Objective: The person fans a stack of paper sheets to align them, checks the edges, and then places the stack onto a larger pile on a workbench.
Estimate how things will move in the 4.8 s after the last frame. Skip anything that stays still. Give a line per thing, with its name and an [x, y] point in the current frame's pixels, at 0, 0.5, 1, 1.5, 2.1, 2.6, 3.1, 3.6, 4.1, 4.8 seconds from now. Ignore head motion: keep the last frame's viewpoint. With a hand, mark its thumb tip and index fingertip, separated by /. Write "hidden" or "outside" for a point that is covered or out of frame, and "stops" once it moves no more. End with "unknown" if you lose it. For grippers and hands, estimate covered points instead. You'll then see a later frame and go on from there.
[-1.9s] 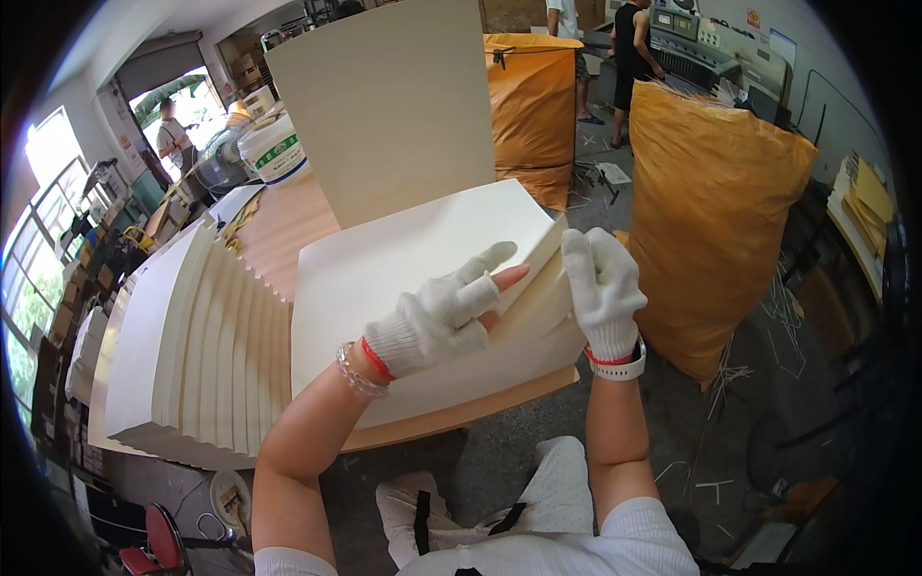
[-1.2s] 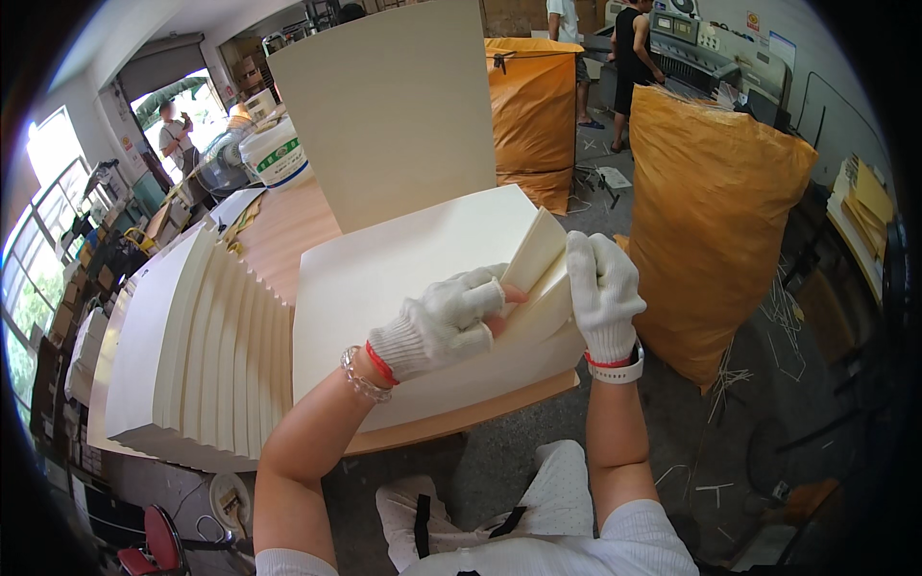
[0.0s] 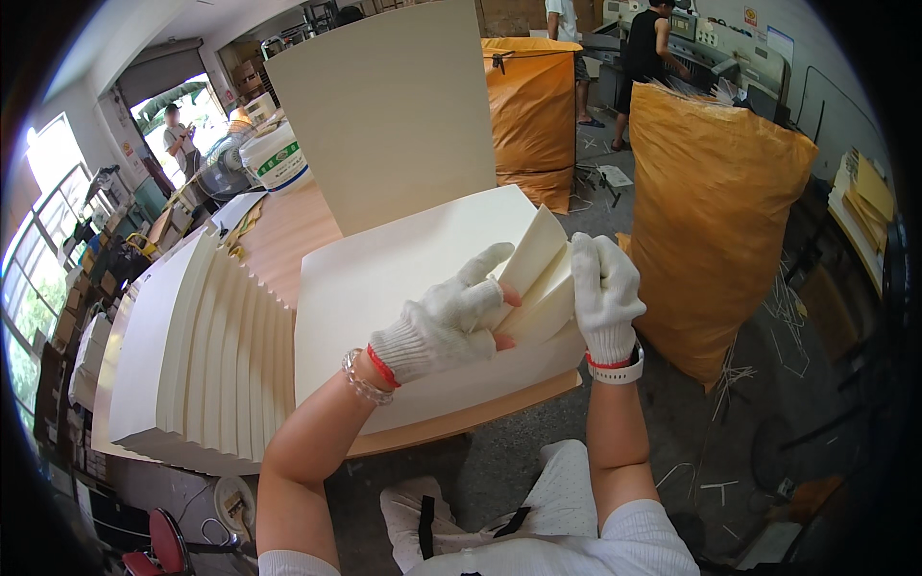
left hand: [498, 343]/[521, 296] [489, 334]/[522, 295] [482, 332]/[533, 283] [491, 337]/[529, 290] [491, 334]/[507, 311] [477, 324]/[515, 309] [477, 324]/[504, 315] [488, 337]/[513, 314] [486, 337]/[507, 321] [496, 338]/[516, 307]
right hand: [574, 252]/[574, 240] [578, 248]/[576, 244] [577, 245]/[580, 257] [578, 245]/[582, 262] [581, 243]/[590, 273] stops

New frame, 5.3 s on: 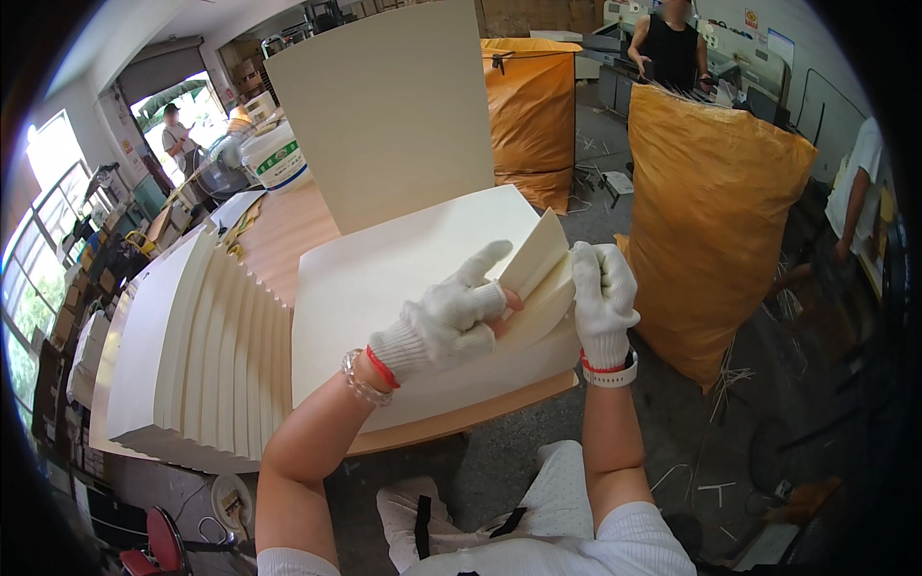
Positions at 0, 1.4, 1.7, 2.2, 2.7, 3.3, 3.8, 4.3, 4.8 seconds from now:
batch of cream paper sheets: [424, 272] [425, 272] [425, 272] [424, 272] [423, 273] [274, 201] [170, 223] [138, 185] [157, 327]
left hand: [478, 332]/[498, 323] [493, 337]/[496, 319] [480, 331]/[500, 316] [491, 340]/[503, 316] [496, 333]/[505, 289] [247, 236]/[213, 184] [108, 245]/[81, 226] [143, 172]/[76, 110] [128, 419]/[122, 401]
right hand: [577, 246]/[580, 271] [580, 249]/[581, 267] [577, 254]/[579, 269] [579, 252]/[582, 267] [522, 332]/[519, 307] [340, 416]/[326, 389] [312, 413]/[304, 364] [225, 284]/[205, 282] [172, 383]/[183, 316]

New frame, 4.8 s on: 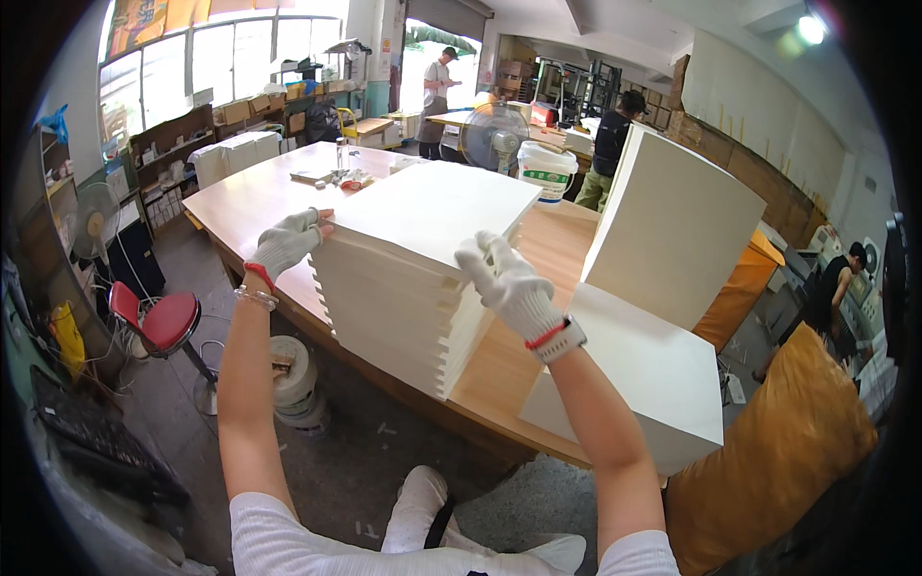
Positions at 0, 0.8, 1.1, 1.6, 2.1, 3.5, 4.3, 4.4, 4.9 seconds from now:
left hand: [326, 234]/[327, 216] [311, 231]/[313, 218] [298, 209]/[281, 180] [654, 412]/[663, 408] [664, 415]/[668, 410] [658, 416]/[678, 411] [664, 431]/[681, 411] [666, 432]/[684, 411] [663, 424]/[682, 411]
right hand: [455, 263]/[491, 231] [434, 279]/[466, 245] [568, 362]/[574, 337] [709, 445]/[714, 438] [715, 394]/[723, 398] [721, 409]/[733, 397] stops

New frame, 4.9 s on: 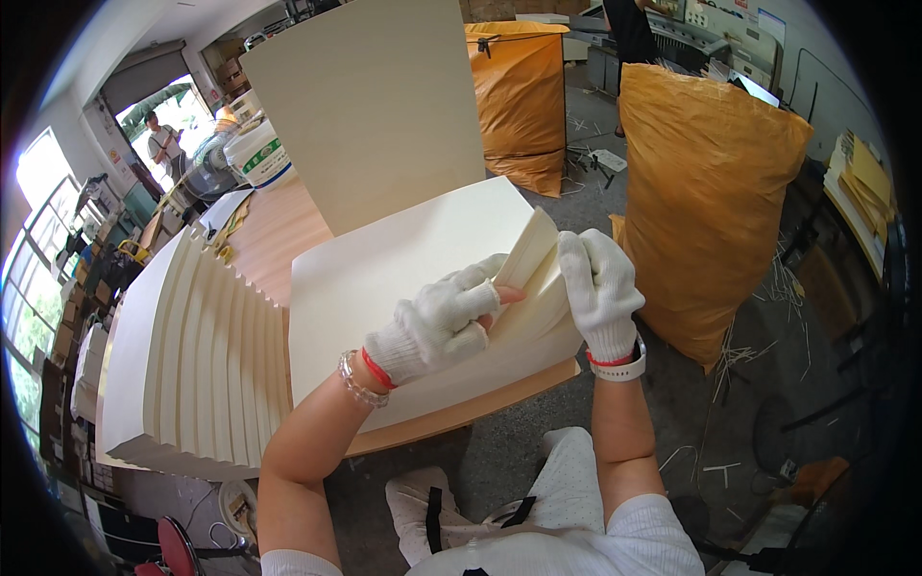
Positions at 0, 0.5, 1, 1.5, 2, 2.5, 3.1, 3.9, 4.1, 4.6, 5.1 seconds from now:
left hand: [487, 341]/[499, 308] [472, 329]/[502, 298] [482, 332]/[496, 309] [478, 325]/[502, 307] [492, 341]/[491, 309] [493, 337]/[501, 300] [489, 332]/[501, 302] [481, 326]/[501, 300] [486, 330]/[507, 302] [495, 334]/[505, 301] [498, 339]/[497, 306]
right hand: [565, 255]/[563, 234] [561, 259]/[560, 234] [561, 255]/[562, 238] [562, 249]/[568, 251] [563, 255]/[563, 236] [564, 248]/[564, 246] [567, 247]/[568, 247] [563, 250]/[568, 255] [565, 249]/[568, 252] [568, 253]/[568, 251] [565, 245]/[573, 262]

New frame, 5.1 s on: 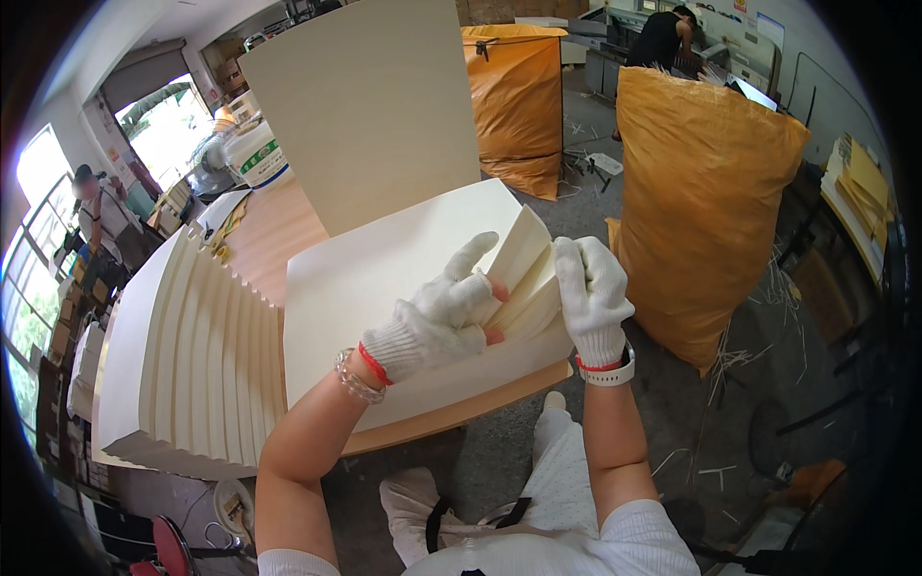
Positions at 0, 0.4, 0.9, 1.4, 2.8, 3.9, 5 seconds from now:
left hand: [493, 339]/[492, 306] [478, 332]/[500, 304] [490, 335]/[486, 315] [487, 337]/[498, 303] [466, 329]/[496, 311] [489, 339]/[500, 308] [487, 342]/[498, 311]

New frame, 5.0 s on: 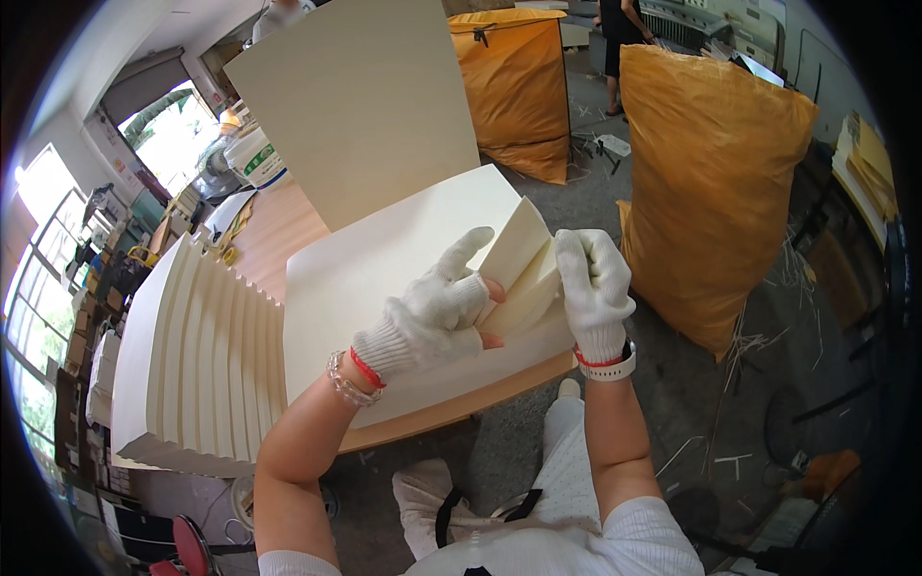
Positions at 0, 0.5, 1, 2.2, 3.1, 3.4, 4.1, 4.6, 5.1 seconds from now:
batch of cream paper sheets: [408, 261] [404, 263] [411, 262] [215, 232] [97, 217] [76, 299] [125, 373] stops
left hand: [481, 337]/[491, 305] [473, 325]/[490, 299] [483, 336]/[491, 301] [210, 248]/[173, 208] unknown
right hand: [559, 238]/[561, 252] [554, 245]/[558, 258] [559, 243]/[560, 255] [354, 399]/[340, 381] [214, 311]/[196, 302] [128, 342]/[133, 312] [156, 419]/[161, 390] [156, 421]/[154, 398] [252, 398]/[249, 373]

